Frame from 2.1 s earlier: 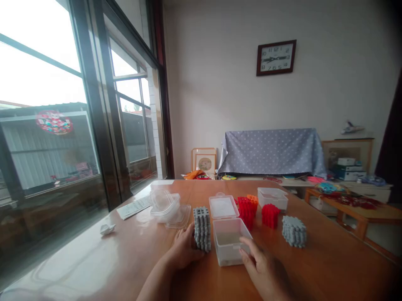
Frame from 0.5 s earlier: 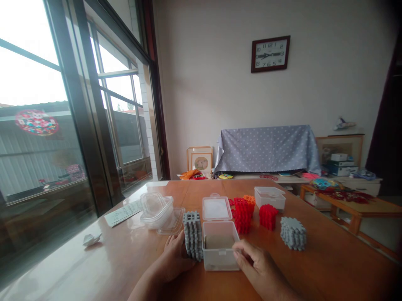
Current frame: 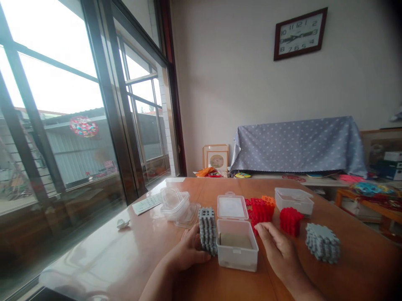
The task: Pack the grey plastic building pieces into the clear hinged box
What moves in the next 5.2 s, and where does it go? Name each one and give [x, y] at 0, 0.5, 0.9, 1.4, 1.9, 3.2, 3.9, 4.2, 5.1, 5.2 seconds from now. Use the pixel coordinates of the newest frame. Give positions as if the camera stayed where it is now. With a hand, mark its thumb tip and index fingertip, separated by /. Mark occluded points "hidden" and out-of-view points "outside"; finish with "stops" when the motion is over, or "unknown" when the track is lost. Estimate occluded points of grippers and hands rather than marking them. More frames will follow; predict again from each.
grey plastic lattice piece: [206, 212] [206, 212] [206, 212] [213, 205] [249, 230] [245, 241] [245, 241] [245, 241] hidden hidden
grey plastic lattice piece: hidden hidden hidden hidden [209, 214] [209, 214] [207, 215] [210, 208] [243, 240] [243, 240]
left hand: [209, 260]/[208, 225] [200, 221]/[200, 199] [207, 224]/[210, 200] [214, 217]/[218, 197] [252, 243]/[252, 229] [244, 226]/[249, 229] [208, 222]/[212, 209] [216, 216]/[217, 205] [243, 230]/[247, 225] [230, 232]/[231, 224]
right hand: [261, 229]/[256, 233] [267, 234]/[262, 239] [267, 235]/[262, 238] [269, 233]/[263, 235] [274, 230]/[268, 233] [276, 229]/[269, 234] [273, 232]/[267, 233] [273, 231]/[267, 234] [273, 230]/[267, 233] [273, 231]/[266, 229]

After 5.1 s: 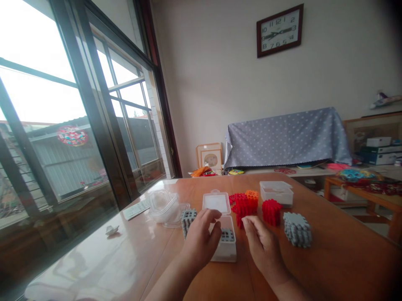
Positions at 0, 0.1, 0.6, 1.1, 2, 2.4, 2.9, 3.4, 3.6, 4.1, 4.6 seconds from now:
grey plastic lattice piece: [189, 215] [189, 215] [189, 215] [189, 215] [189, 215] [189, 215] [188, 214] [201, 210] [214, 223] [220, 232] [218, 237]
left hand: [217, 226]/[221, 221] [204, 229]/[205, 221] [169, 230]/[171, 225] [169, 228]/[178, 222] [173, 227]/[187, 217] [175, 227]/[185, 216] [181, 228]/[185, 216] stops
right hand: [246, 223]/[242, 226] [245, 224]/[241, 222] [234, 236]/[227, 222] [223, 225]/[219, 220] [206, 225]/[214, 235] [198, 215]/[199, 207] [183, 221]/[183, 210] [199, 217]/[194, 210] [216, 228]/[209, 223] [228, 235]/[219, 225] [221, 232]/[219, 239]

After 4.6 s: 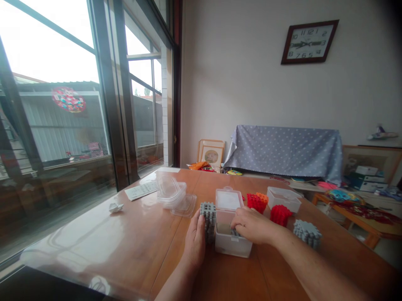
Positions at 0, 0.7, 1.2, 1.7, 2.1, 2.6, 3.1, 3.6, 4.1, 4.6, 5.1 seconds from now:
grey plastic lattice piece: [208, 207] [208, 208] [217, 205] [227, 222] [224, 230] [222, 230] [221, 229] [223, 228] [223, 228] [223, 228] hidden
grey plastic lattice piece: hidden hidden [207, 209] [207, 209] [207, 209] [207, 209] [207, 209] [207, 209] [207, 209] [208, 210] [228, 218]
right hand: [238, 227]/[235, 234] [214, 213]/[207, 200] [223, 209]/[217, 199] [233, 227]/[226, 221] [233, 225]/[226, 222] [229, 227]/[225, 230] [228, 229]/[228, 235] [226, 219]/[231, 230] [224, 207]/[225, 216] [214, 217]/[207, 203] [233, 223]/[229, 218]

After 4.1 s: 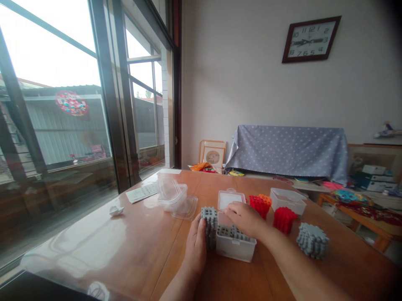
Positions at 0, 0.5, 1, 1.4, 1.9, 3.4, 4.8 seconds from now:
grey plastic lattice piece: [209, 212] [210, 213] [230, 221] [225, 231] [224, 231] hidden hidden
grey plastic lattice piece: hidden hidden [209, 214] [209, 214] [209, 214] [229, 222] hidden
right hand: [226, 210]/[227, 219] [215, 221]/[208, 206] [236, 227]/[231, 221] [229, 231]/[227, 231] [226, 225]/[223, 229] [238, 227]/[230, 220] [213, 224]/[207, 206]

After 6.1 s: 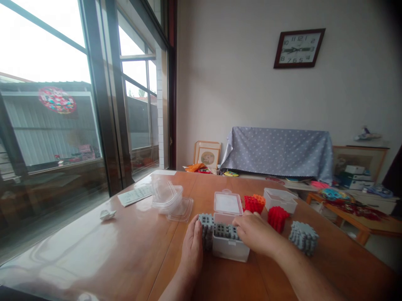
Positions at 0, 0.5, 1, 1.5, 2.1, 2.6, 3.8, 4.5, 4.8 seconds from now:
grey plastic lattice piece: [205, 219] [207, 220] [222, 217] [222, 227] stops
grey plastic lattice piece: hidden hidden [206, 221] [206, 221] [206, 221] [206, 221] [210, 221] [235, 222] [239, 229]
left hand: [199, 222]/[199, 216] [198, 223]/[200, 216] [197, 221]/[200, 216] [198, 222]/[199, 216] [199, 222]/[199, 216] [195, 220]/[195, 215] [207, 230]/[213, 212] [237, 232]/[244, 223] [238, 234]/[241, 226]
right hand: [241, 228]/[235, 231] [213, 228]/[207, 215] [226, 221]/[223, 213] [228, 232]/[226, 227] [235, 210]/[233, 212] [249, 212]/[249, 225] [250, 212]/[246, 225] [252, 209]/[246, 222] [253, 209]/[245, 221]

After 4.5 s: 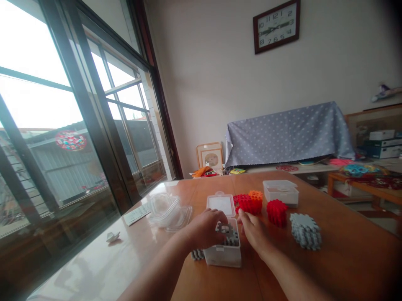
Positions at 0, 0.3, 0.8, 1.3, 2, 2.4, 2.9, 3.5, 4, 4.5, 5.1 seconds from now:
grey plastic lattice piece: [221, 227] [228, 233] [230, 234] [230, 234] [230, 234] [230, 234] [230, 234] [230, 234] [230, 234] hidden hidden
grey plastic lattice piece: hidden hidden hidden [194, 231] [193, 225] [214, 223] [217, 234] [214, 232] stops
grey plastic lattice piece: hidden hidden hidden hidden hidden hidden hidden [196, 231] [194, 230] [226, 227] [230, 233]
left hand: [222, 238]/[229, 227] [226, 239]/[230, 230] [218, 227]/[227, 226] [192, 244]/[199, 226] [193, 236]/[199, 221] [214, 235]/[219, 222] [210, 235]/[220, 230] [197, 234]/[205, 222] [191, 240]/[198, 225] [228, 238]/[231, 225] [216, 231]/[225, 229]

